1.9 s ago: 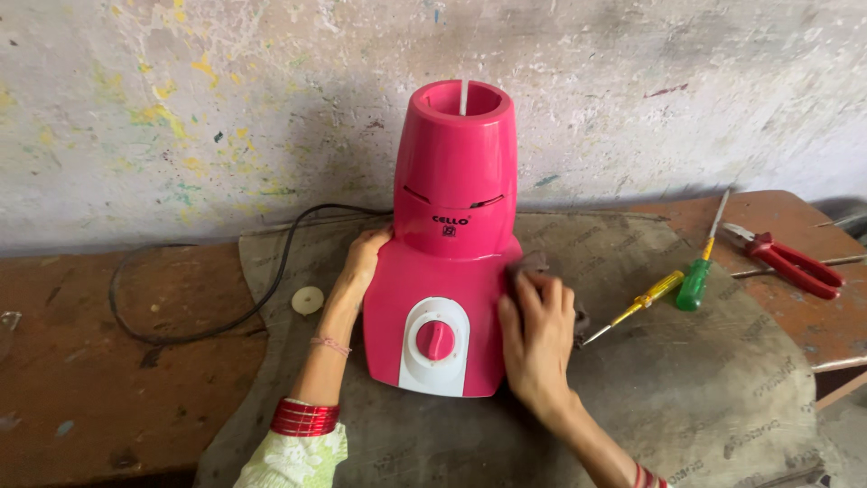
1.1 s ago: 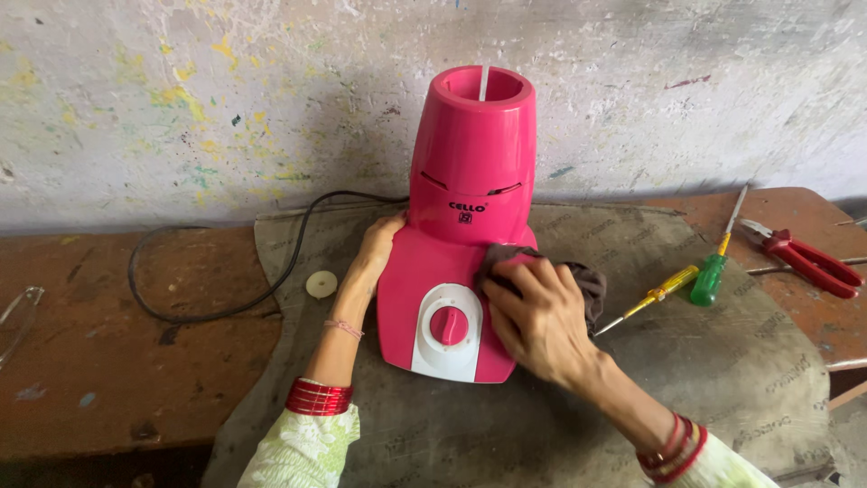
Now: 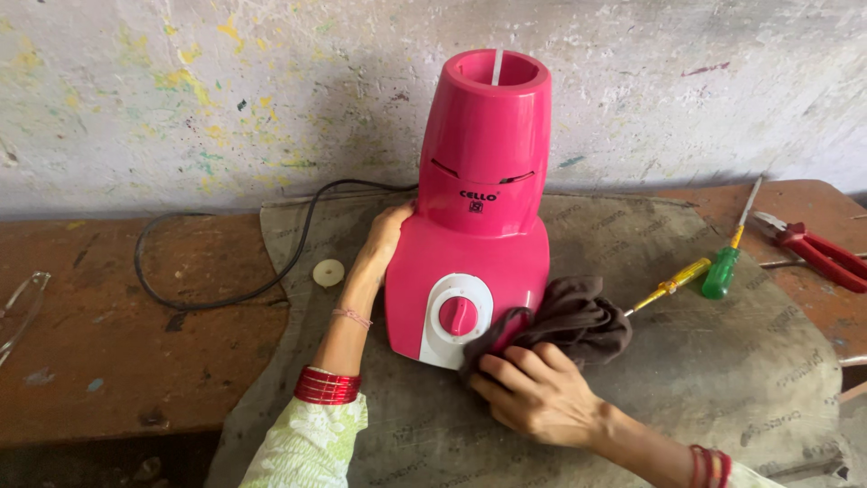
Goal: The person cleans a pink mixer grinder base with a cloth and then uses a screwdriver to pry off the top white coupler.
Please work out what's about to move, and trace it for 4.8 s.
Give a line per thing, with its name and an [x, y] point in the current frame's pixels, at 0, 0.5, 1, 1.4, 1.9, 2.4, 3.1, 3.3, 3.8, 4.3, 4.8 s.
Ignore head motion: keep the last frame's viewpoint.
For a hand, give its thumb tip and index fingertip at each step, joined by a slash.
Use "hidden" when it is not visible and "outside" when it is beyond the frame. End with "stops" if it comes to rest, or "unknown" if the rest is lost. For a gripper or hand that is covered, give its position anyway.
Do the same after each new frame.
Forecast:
dark brown cloth: [569, 323] [556, 339] [596, 324] [583, 319] [573, 316] [586, 316] [564, 292] [575, 294] [526, 273] [516, 168] [488, 212]
left hand: [412, 201]/[427, 210] [412, 202]/[428, 212] [414, 203]/[420, 215] [413, 201]/[418, 216] [411, 204]/[427, 213] [411, 202]/[420, 213] [410, 203]/[419, 211] [412, 200]/[423, 213] [401, 198]/[422, 206] [407, 203]/[425, 205] [397, 213]/[407, 208]
right hand: [494, 401]/[472, 375] [420, 378]/[423, 320] [491, 360]/[495, 306] [484, 368]/[474, 333] [454, 351]/[451, 326] [499, 351]/[481, 331] [428, 369]/[427, 327] [441, 320]/[444, 279] [532, 301]/[528, 276] [477, 172]/[493, 98] [392, 241]/[404, 230]

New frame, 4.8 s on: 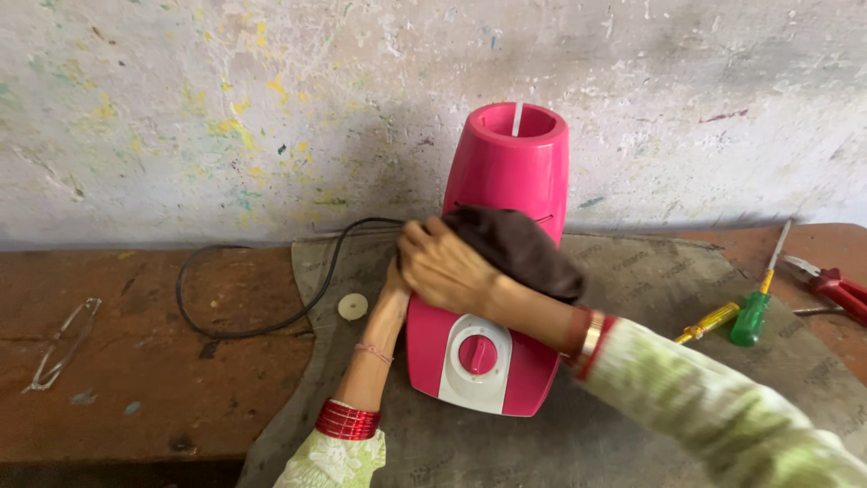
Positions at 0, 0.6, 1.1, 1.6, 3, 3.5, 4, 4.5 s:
dark brown cloth: [512, 249] [613, 303] [592, 259] [574, 254] [593, 318] [593, 255] [591, 294] [538, 296]
left hand: [424, 245]/[433, 239] [421, 231]/[448, 251] [440, 237]/[460, 246] [438, 238]/[453, 244] [441, 236]/[460, 241] [432, 236]/[455, 243] [432, 238]/[453, 245] [413, 219]/[462, 239]
right hand: [418, 275]/[430, 264] [500, 290]/[507, 282] [635, 169]/[625, 177] [559, 270]/[584, 236] [568, 273]/[581, 255] [583, 200]/[599, 179] [578, 271]/[590, 249] [529, 299]/[532, 268]

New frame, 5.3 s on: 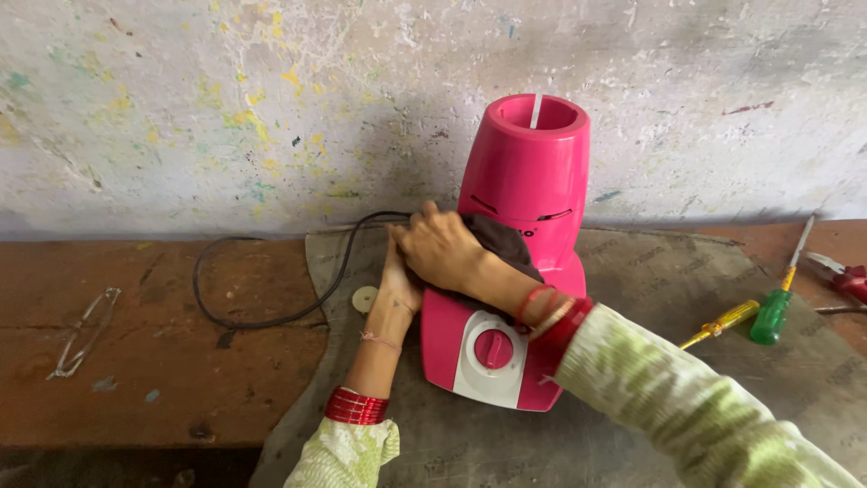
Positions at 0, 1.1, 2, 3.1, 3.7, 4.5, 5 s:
dark brown cloth: [496, 244] [588, 301] [553, 184] [607, 217] [555, 235] [581, 174] [582, 238]
left hand: [386, 228]/[430, 225] [450, 237]/[471, 242] [454, 235]/[469, 223] [481, 201]/[466, 164] [516, 227]/[462, 167] [518, 240]/[459, 174] [509, 229]/[466, 179]
right hand: [410, 250]/[408, 232] [591, 235]/[597, 228] [538, 190]/[558, 156] [626, 168]/[653, 151] [537, 162]/[554, 128] [589, 54]/[599, 52] [606, 194]/[622, 168]

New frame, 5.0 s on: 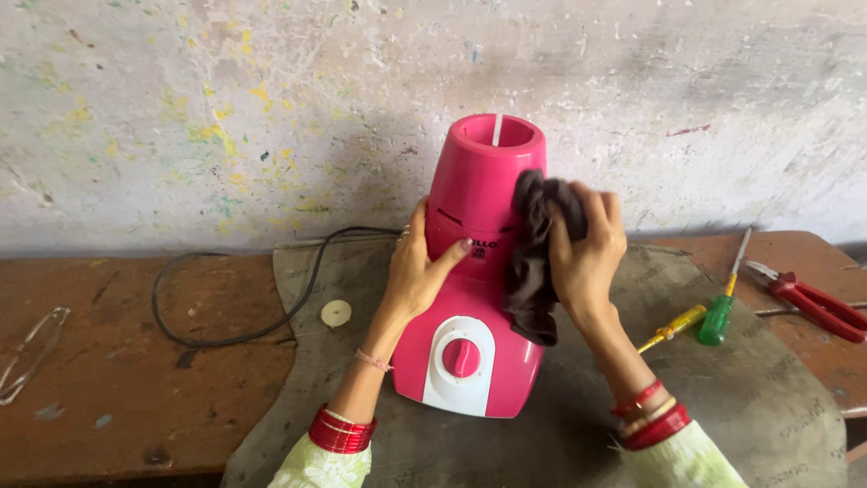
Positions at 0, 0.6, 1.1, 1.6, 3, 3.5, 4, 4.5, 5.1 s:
dark brown cloth: [536, 251] [540, 226] [529, 251] [546, 216] [537, 240] [491, 281] [568, 321] [524, 299] [490, 303]
left hand: [469, 243]/[428, 194] [480, 232]/[445, 166] [511, 230]/[493, 173] [516, 242]/[476, 172] [405, 207]/[427, 173] [423, 202]/[425, 180] [425, 200]/[433, 181] [350, 201]/[398, 191] [366, 205]/[405, 202]
right hand: [557, 209]/[571, 186] [594, 171]/[603, 163] [546, 234]/[544, 219] [562, 196]/[575, 167] [438, 231]/[425, 201] [499, 308]/[491, 284] [488, 314]/[490, 294] [400, 271]/[396, 255] [500, 307]/[490, 287]

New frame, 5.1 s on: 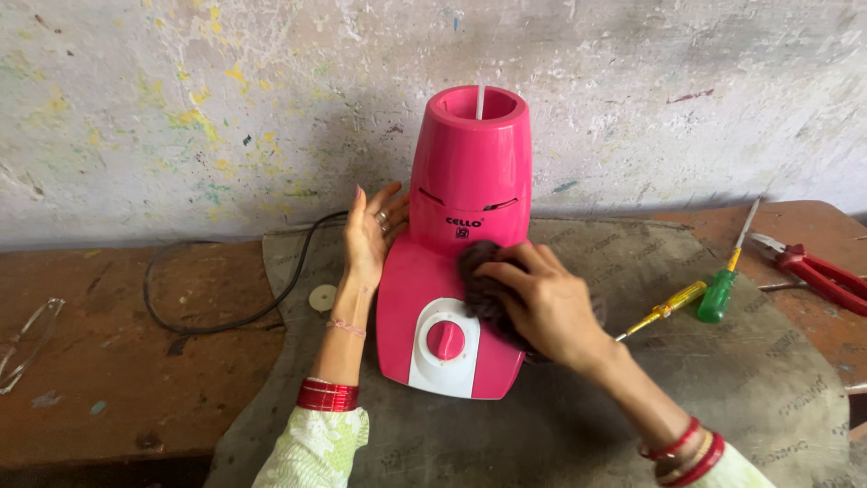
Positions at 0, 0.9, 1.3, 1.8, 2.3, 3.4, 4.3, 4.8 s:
dark brown cloth: [488, 285] [551, 305] [538, 296] [543, 302] [482, 313] [595, 297] stops
yellow-handled screwdriver: [662, 310] [662, 310] [662, 310] [662, 310] [662, 310] [675, 298] [752, 267] [659, 252]
pink mixer grinder base: [459, 253] [460, 254] [462, 254] [467, 250] [469, 248] [465, 251] [468, 252] [482, 240]
left hand: [355, 188]/[398, 183] [396, 202]/[425, 206] [396, 199]/[426, 205] [383, 195]/[425, 202] [388, 193]/[426, 201] [407, 225]/[408, 225] [420, 249]/[437, 254] [434, 243]/[442, 246]
right hand: [495, 289]/[484, 269] [543, 251]/[539, 235] [548, 282]/[538, 260] [452, 321]/[441, 300] [425, 385]/[412, 369] [704, 331]/[670, 304] [746, 285]/[736, 282] [669, 258]/[661, 249]

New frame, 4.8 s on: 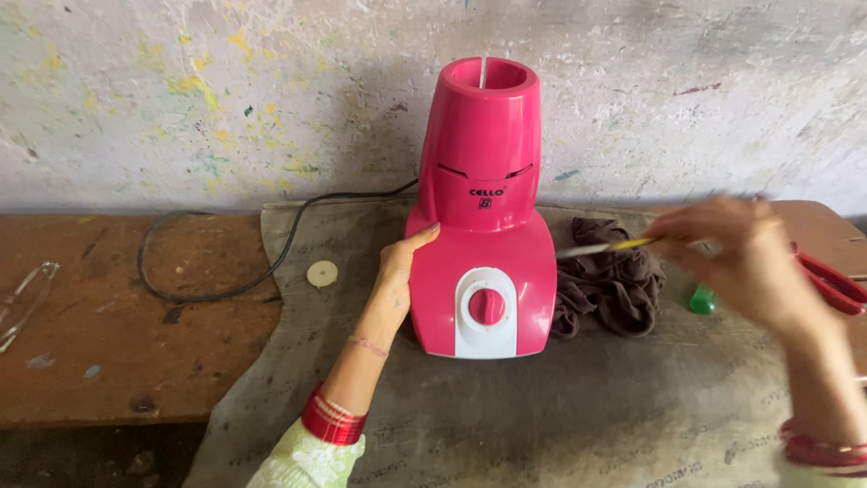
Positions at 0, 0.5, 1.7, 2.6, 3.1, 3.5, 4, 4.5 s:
yellow-handled screwdriver: [657, 240] [598, 264] [620, 297] [603, 251] [635, 253] [645, 286] [631, 314] [634, 291]
left hand: [435, 225]/[442, 229] [436, 222]/[444, 231] [500, 305]/[455, 240] [492, 310]/[470, 264] [497, 324]/[493, 275] [499, 332]/[493, 293] stops
right hand: [666, 245]/[659, 236] [570, 272]/[576, 262] [571, 308]/[574, 306] [561, 270]/[564, 262] [572, 274]/[585, 272] [590, 299]/[589, 301] [586, 324]/[584, 329] [581, 315]/[582, 313]

